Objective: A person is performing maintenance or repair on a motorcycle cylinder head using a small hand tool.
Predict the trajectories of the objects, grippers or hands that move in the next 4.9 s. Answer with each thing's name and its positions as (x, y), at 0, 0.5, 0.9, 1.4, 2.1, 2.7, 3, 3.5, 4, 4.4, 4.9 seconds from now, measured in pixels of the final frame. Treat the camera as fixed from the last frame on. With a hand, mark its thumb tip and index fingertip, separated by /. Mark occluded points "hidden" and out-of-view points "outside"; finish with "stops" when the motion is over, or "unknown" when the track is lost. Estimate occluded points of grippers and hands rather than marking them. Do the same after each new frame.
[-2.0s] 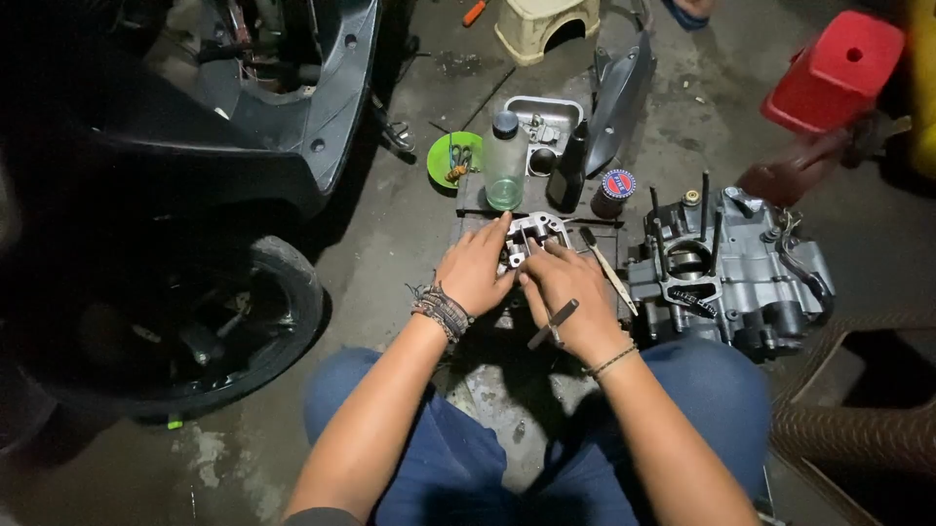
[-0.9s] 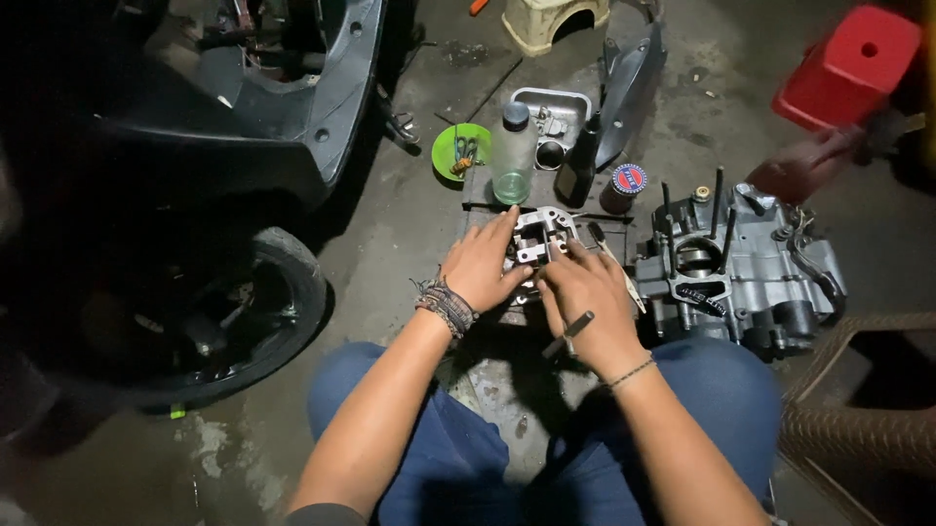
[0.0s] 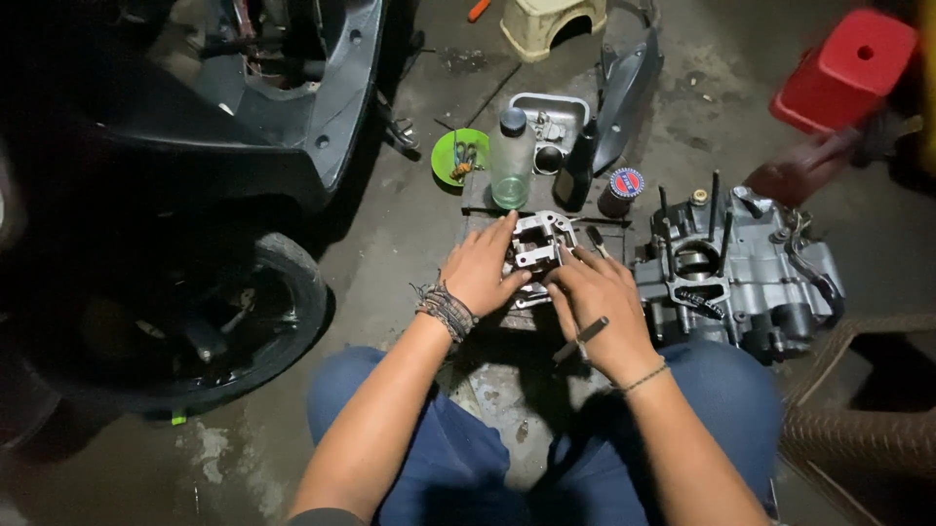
metal T-handle tool: (572, 314) (560, 311) (547, 306) (539, 328) (541, 329) (552, 331) (553, 332) (537, 347) (552, 338) (549, 343) (530, 356)
left hand: (526, 275)/(512, 210) (522, 272)/(506, 212) (520, 267)/(498, 209) (516, 262)/(480, 205) (507, 248)/(487, 215) (511, 250)/(491, 217) (511, 251)/(493, 220) (509, 253)/(492, 221) stops
right hand: (553, 287)/(552, 287) (537, 290)/(540, 283) (528, 289)/(529, 286) (515, 306)/(510, 298) (524, 306)/(518, 301) (538, 303)/(531, 299) (542, 305)/(535, 301) (515, 319)/(507, 314) (538, 307)/(529, 301) (536, 313)/(526, 305) (516, 325)/(502, 319)

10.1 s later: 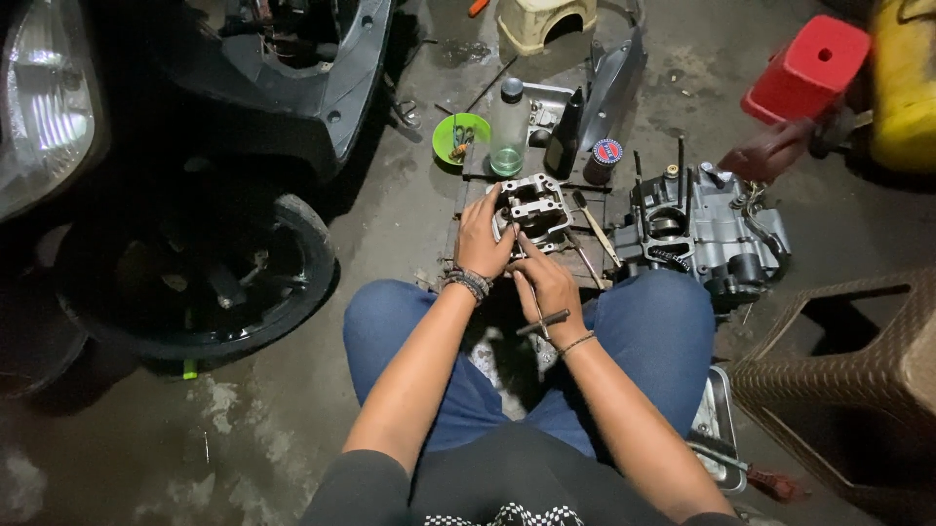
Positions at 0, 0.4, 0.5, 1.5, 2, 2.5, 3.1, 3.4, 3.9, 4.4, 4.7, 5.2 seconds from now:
metal T-handle tool: (535, 298) (544, 298) (545, 296) (541, 298) (543, 300) (546, 298) (539, 298) (552, 289) (567, 288) stops
right hand: (517, 271)/(510, 271) (526, 267)/(518, 264) (529, 267)/(519, 263) (524, 267)/(518, 267) (522, 271)/(516, 271) (529, 266)/(523, 265) (522, 272)/(516, 267) (537, 265)/(532, 257) (552, 263)/(546, 259) stops

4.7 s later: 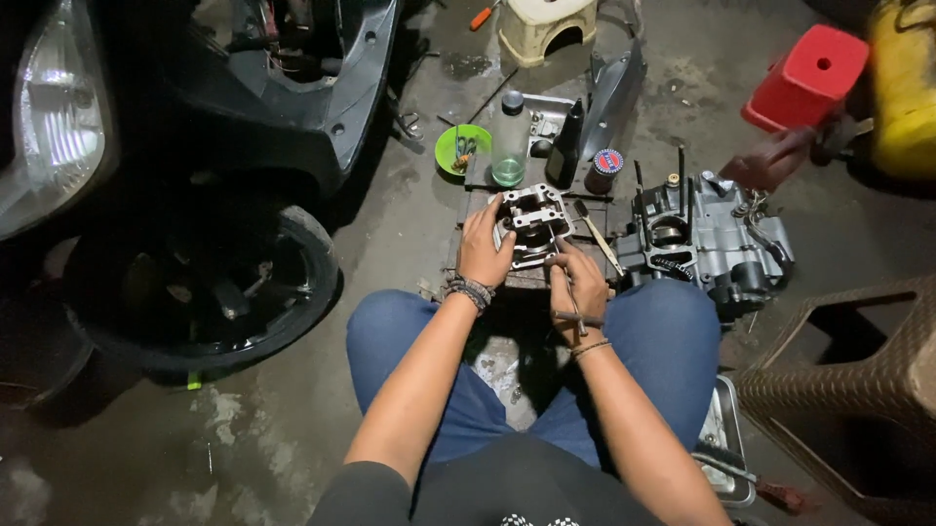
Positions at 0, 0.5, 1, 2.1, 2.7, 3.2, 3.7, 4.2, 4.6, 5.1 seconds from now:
silver motorcycle cylinder head: (532, 225) (532, 226) (533, 226) (532, 224) (532, 224) (531, 229) (529, 238) (534, 242) stops
metal T-handle tool: (569, 292) (564, 293) (567, 292) (565, 290) (565, 290) (598, 288) (579, 252) (594, 250) (637, 257) (635, 262)
left hand: (510, 238)/(500, 195) (510, 237)/(500, 195) (510, 238)/(501, 195) (512, 237)/(501, 194) (511, 236)/(500, 193) (528, 236)/(496, 189) (523, 227)/(503, 208) (529, 222)/(506, 216) (529, 227)/(508, 219) (534, 231)/(512, 215)
right hand: (557, 266)/(548, 266) (549, 267)/(541, 265) (552, 266)/(544, 264) (552, 266)/(545, 263) (555, 266)/(547, 271) (588, 254)/(580, 245) (568, 221)/(563, 220) (574, 218)/(569, 219) (632, 216)/(581, 217) (621, 215)/(586, 254)

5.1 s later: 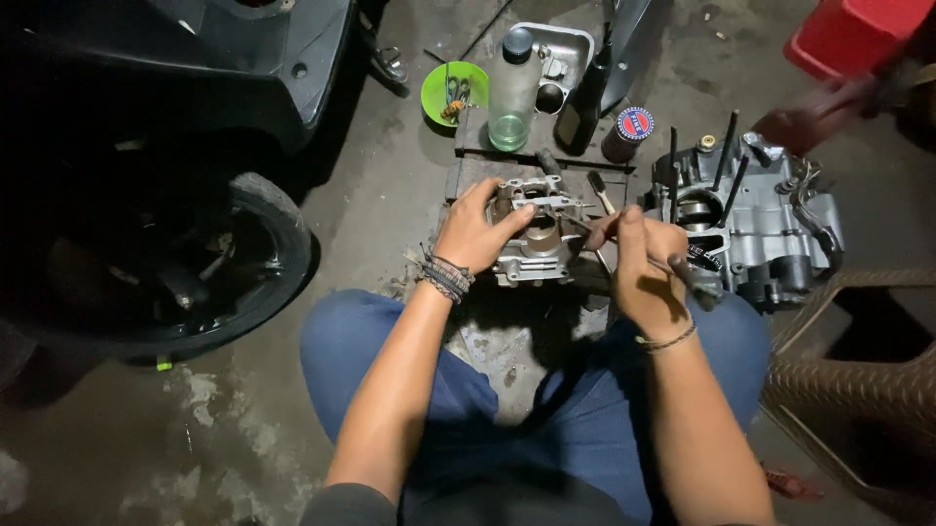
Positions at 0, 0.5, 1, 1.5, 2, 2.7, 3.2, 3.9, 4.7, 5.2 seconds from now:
metal T-handle tool: (654, 262) (625, 262) (631, 273) (623, 273) (644, 262) (644, 260) (640, 262) (619, 272) (618, 275) (618, 266)
left hand: (532, 213)/(507, 190) (534, 218)/(507, 188) (509, 188)/(513, 187) (548, 251)/(510, 160) (550, 254)/(514, 180) (553, 255)/(511, 180) (547, 254)/(515, 184) (548, 261)/(516, 183) stops
right hand: (640, 202)/(592, 247) (603, 206)/(605, 261) (602, 203)/(578, 247) (605, 204)/(585, 244) (622, 200)/(607, 253) (618, 197)/(620, 260) (611, 197)/(613, 261) (593, 204)/(597, 259) (593, 208)/(598, 267) (590, 204)/(600, 260)

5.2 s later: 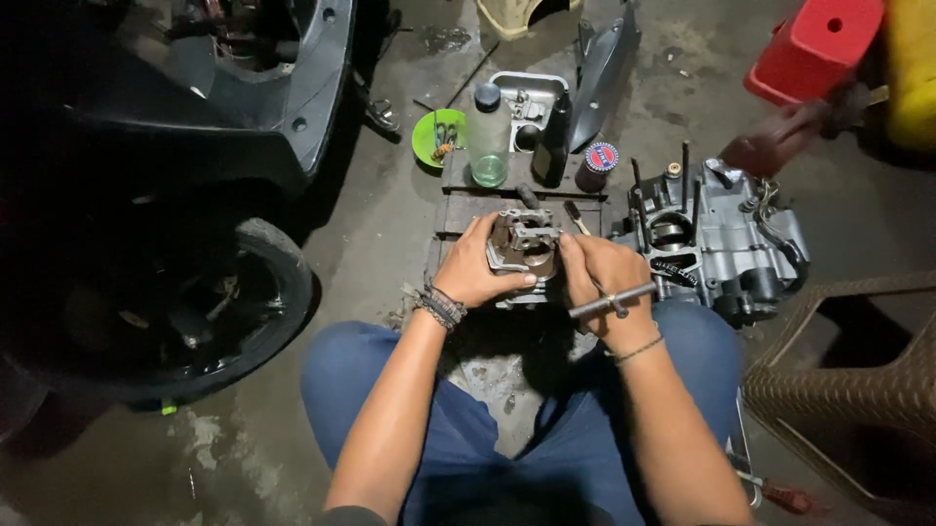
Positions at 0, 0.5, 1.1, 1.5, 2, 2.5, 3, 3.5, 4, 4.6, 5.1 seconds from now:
metal T-handle tool: (600, 288) (614, 297) (608, 298) (614, 292) (631, 290) (620, 286) (605, 289) (653, 279) (628, 276) (603, 278) (601, 284)
right hand: (569, 232)/(583, 283) (583, 235)/(587, 288) (577, 235)/(585, 289) (579, 233)/(586, 285) (595, 236)/(586, 271) (579, 232)/(584, 273) (573, 237)/(577, 286) (610, 222)/(595, 266) (592, 218)/(586, 263) (570, 226)/(581, 268) (569, 226)/(581, 274)

